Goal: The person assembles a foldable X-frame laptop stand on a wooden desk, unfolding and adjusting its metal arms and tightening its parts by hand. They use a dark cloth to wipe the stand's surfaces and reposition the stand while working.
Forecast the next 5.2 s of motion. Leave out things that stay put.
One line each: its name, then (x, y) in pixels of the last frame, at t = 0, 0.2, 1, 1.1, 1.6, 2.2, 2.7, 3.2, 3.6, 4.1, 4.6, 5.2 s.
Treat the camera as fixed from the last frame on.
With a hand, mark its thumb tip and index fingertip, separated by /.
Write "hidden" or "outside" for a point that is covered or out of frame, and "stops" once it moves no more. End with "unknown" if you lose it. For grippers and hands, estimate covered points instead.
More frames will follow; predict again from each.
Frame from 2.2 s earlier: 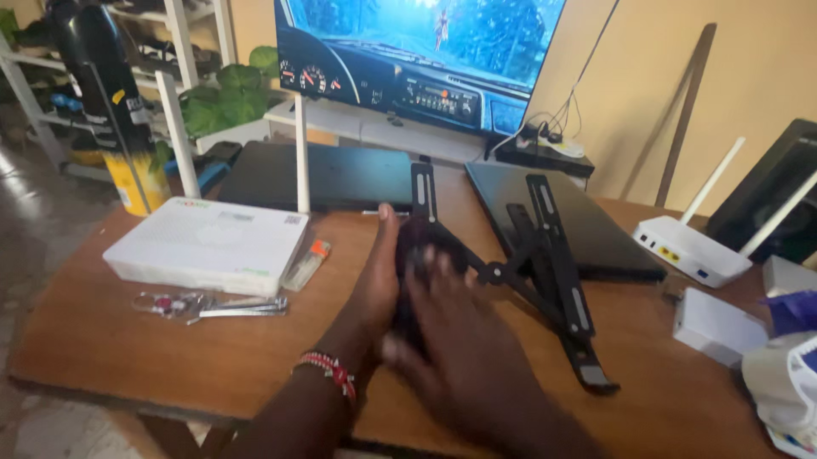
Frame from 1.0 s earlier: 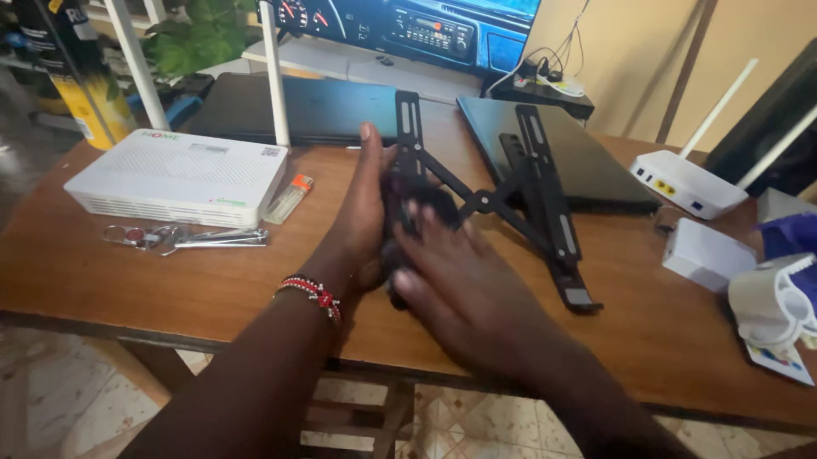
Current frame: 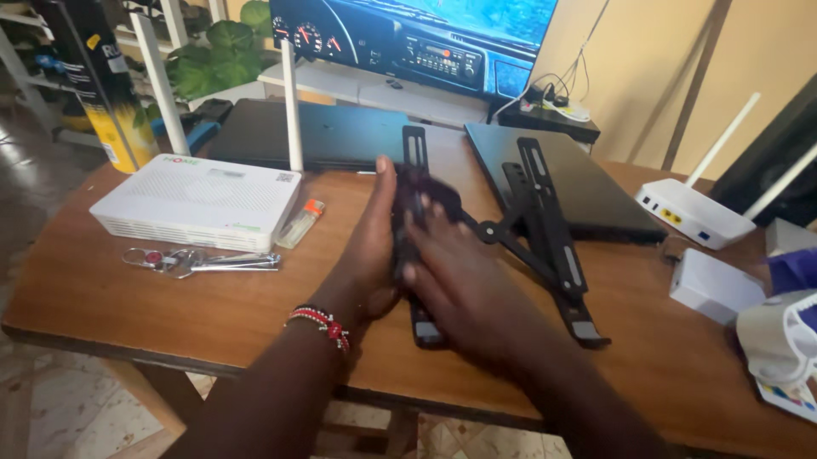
black folding X-frame laptop stand: (490, 232) (494, 232) (495, 234) (493, 235) (498, 234) (498, 240) (512, 254) (507, 271) (503, 269) (471, 274) (411, 277) (403, 282)
dark cloth: (426, 201) (432, 242) (431, 189) (430, 175) (435, 170) (434, 172) (439, 277) (435, 224) (457, 257) (507, 253) (506, 235) (520, 259)
left hand: (376, 161)/(432, 190) (378, 166)/(441, 196) (372, 172)/(434, 186) (375, 170)/(444, 185) (375, 164)/(451, 185) (375, 166)/(443, 174) (382, 174)/(436, 187) (397, 173)/(443, 200) (433, 202)/(444, 210) (449, 286)/(432, 232) (493, 274)/(465, 248) (491, 259)/(453, 258)
right hand: (415, 271)/(415, 217) (420, 324)/(418, 270) (401, 252)/(414, 195) (398, 232)/(410, 179) (409, 233)/(423, 178) (408, 236)/(420, 183) (431, 346)/(428, 300) (413, 293)/(407, 250) (441, 304)/(443, 282) (508, 303)/(503, 287) (507, 293)/(506, 257) (512, 289)/(517, 256)

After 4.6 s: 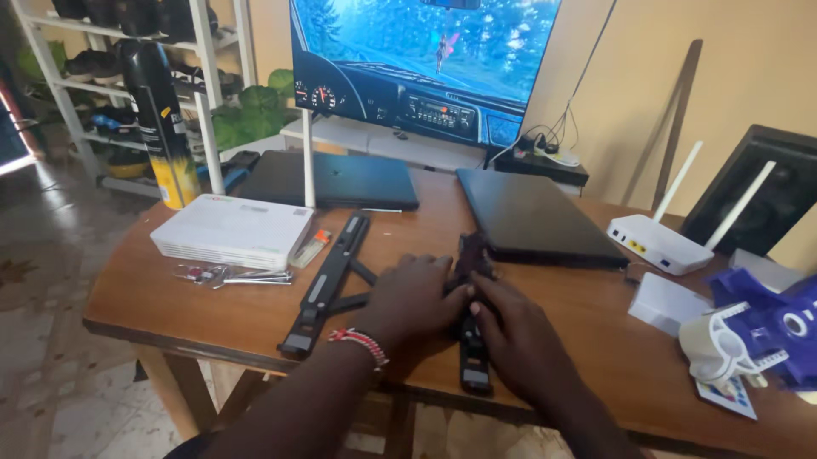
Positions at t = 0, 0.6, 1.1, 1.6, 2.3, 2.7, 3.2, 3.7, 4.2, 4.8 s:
black folding X-frame laptop stand: (398, 296) (390, 299) (390, 294) (390, 286) (394, 284) (402, 267) (394, 266) (394, 262) (392, 276) (392, 272)
dark cloth: (474, 259) (485, 278) (496, 293) (497, 299) (493, 337) (499, 316) (497, 300) (497, 307) (507, 290) (461, 231)
left hand: (466, 293)/(445, 273) (463, 279)/(433, 279) (459, 271)/(440, 275) (452, 277)/(446, 266) (494, 289)/(458, 262) (486, 289)/(463, 243) (465, 296)/(443, 240) (461, 294)/(439, 242) (475, 296)/(441, 260) (472, 302)/(443, 270)
right hand: (474, 307)/(475, 278) (478, 303)/(483, 276) (486, 299)/(480, 287) (475, 310)/(464, 297) (479, 308)/(471, 309) (480, 308)/(466, 303) (484, 295)/(478, 286) (491, 281)/(478, 281) (507, 269)/(518, 246) (471, 273)/(463, 250)

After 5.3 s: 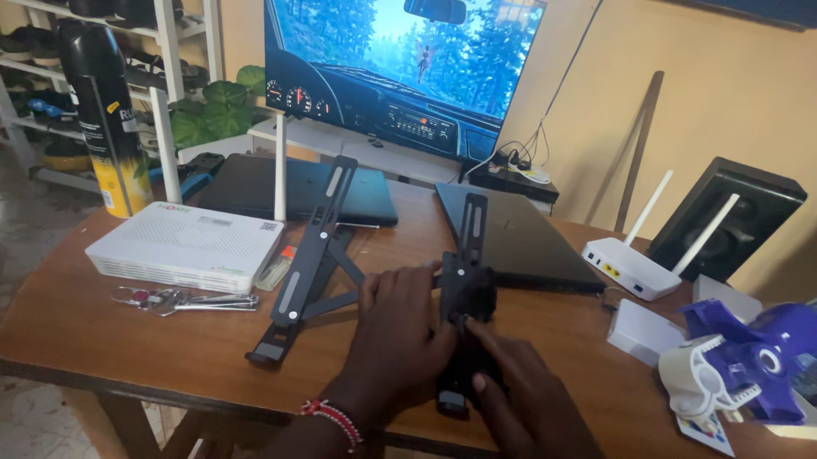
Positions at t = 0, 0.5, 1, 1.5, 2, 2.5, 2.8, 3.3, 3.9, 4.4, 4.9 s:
dark cloth: (470, 306) (477, 282) (471, 278) (471, 311) (470, 210) (473, 275) (469, 235) (474, 248) (466, 275) (484, 325) (461, 306)
left hand: (451, 325)/(433, 265) (483, 406)/(444, 269) (478, 378)/(438, 261) (490, 379)/(436, 252) (497, 392)/(437, 250) (493, 389)/(442, 251) (496, 400)/(443, 255) (496, 390)/(443, 253) (495, 388)/(445, 249) (490, 378)/(441, 251) (483, 369)/(434, 248)
right hand: (486, 378)/(475, 323) (474, 319)/(461, 286) (440, 337)/(451, 280) (474, 348)/(455, 311) (456, 247)/(456, 210) (477, 343)/(469, 293) (455, 279)/(444, 248) (467, 289)/(460, 245) (474, 318)/(474, 273) (480, 367)/(457, 332) (460, 322)/(451, 287)

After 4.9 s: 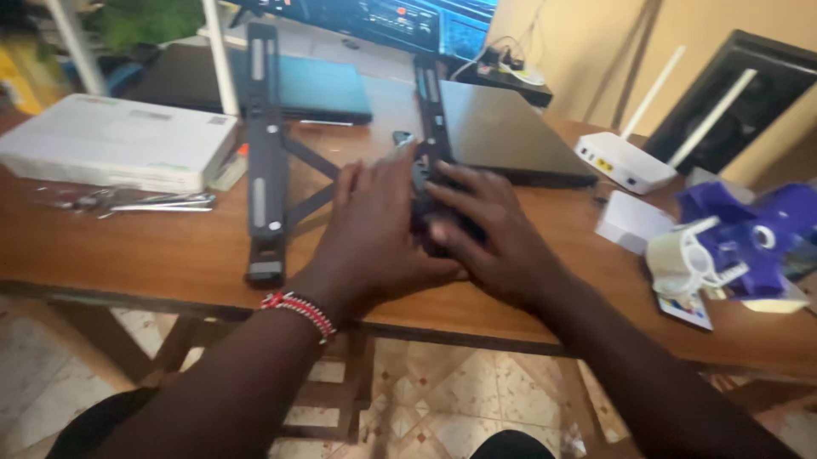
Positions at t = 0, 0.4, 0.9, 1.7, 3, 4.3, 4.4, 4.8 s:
black folding X-frame laptop stand: (356, 181) (353, 180) (350, 181) (356, 181) (354, 184) (366, 184) (366, 184) (388, 182)
dark cloth: (443, 204) (434, 173) (444, 219) (440, 141) (438, 157) (512, 205) (529, 194) (405, 147)
left hand: (467, 268)/(410, 139) (467, 275)/(410, 140) (468, 280)/(412, 140) (473, 285)/(409, 140) (468, 283)/(406, 138) (387, 211)/(338, 145) (344, 191)/(265, 125) (338, 173)/(322, 169)
right hand: (442, 221)/(432, 185) (449, 174)/(440, 144) (460, 224)/(443, 214) (449, 153)/(437, 126) (450, 168)/(435, 145) (520, 210)/(523, 196) (539, 195)/(544, 182) (408, 163)/(423, 137)

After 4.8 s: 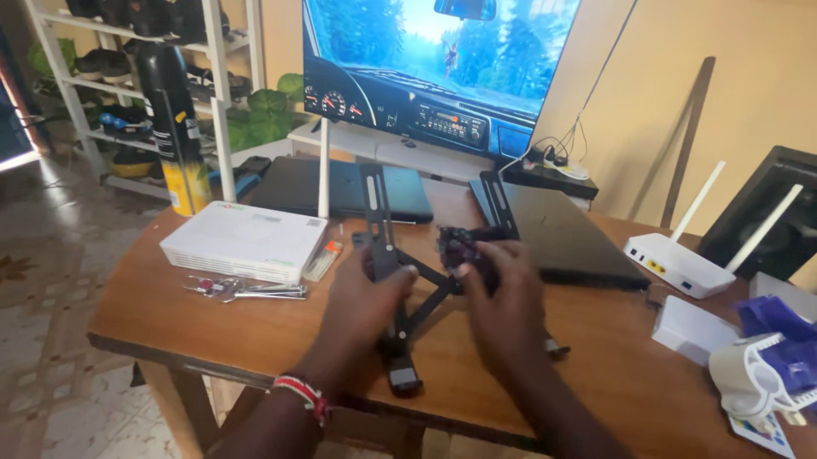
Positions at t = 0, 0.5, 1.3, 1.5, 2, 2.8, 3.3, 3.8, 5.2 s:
black folding X-frame laptop stand: (451, 283) (463, 277) (454, 271) (453, 271) (447, 267) (462, 270) (465, 264) (467, 263) (454, 266)
dark cloth: (465, 252) (492, 260) (484, 265) (466, 251) (448, 243) (485, 247) (475, 241) (480, 243) (441, 255)
left hand: (408, 271)/(394, 265) (406, 237)/(412, 255) (388, 243)/(392, 232) (399, 233)/(403, 228) (412, 252)/(404, 240) (389, 243)/(402, 231) (392, 245)/(403, 201) (387, 231)/(404, 221) (409, 238)/(424, 244)
right hand: (467, 266)/(480, 244) (471, 276)/(487, 251) (483, 271)/(470, 260) (471, 286)/(458, 267) (467, 281)/(457, 267) (489, 284)/(471, 256) (477, 279)/(468, 244) (481, 284)/(472, 247) (460, 290)/(442, 262)

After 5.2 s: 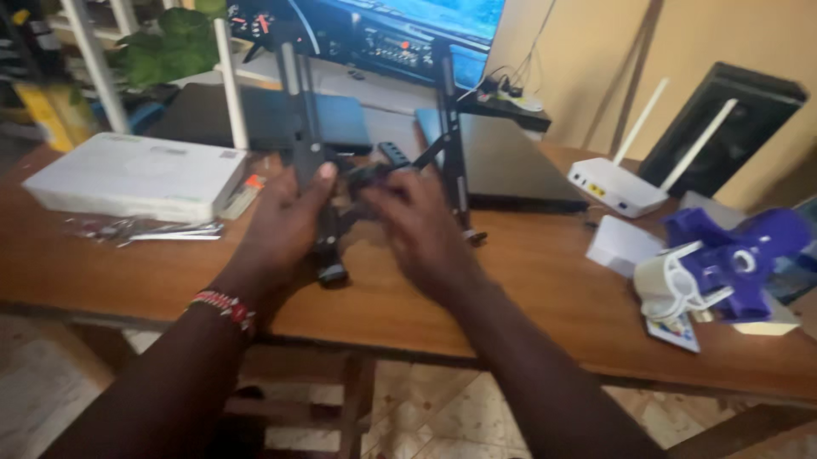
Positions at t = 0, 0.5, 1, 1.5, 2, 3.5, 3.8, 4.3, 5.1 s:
dark cloth: (368, 185) (363, 184) (361, 184) (376, 174) (404, 171) (430, 182) (458, 160) (303, 189) (407, 170)
left hand: (329, 167)/(349, 173) (326, 164)/(348, 177) (327, 164)/(346, 181) (327, 166)/(346, 186) (322, 166)/(342, 183) (304, 154)/(336, 185) (313, 162)/(326, 180) (261, 140)/(299, 158) (271, 151)/(306, 178)
right hand: (391, 221)/(369, 192) (390, 220)/(370, 192) (386, 222)/(366, 194) (395, 214)/(373, 184) (414, 197)/(400, 176) (427, 212)/(421, 171) (449, 199)/(452, 159) (337, 241)/(303, 198) (400, 196)/(390, 180)

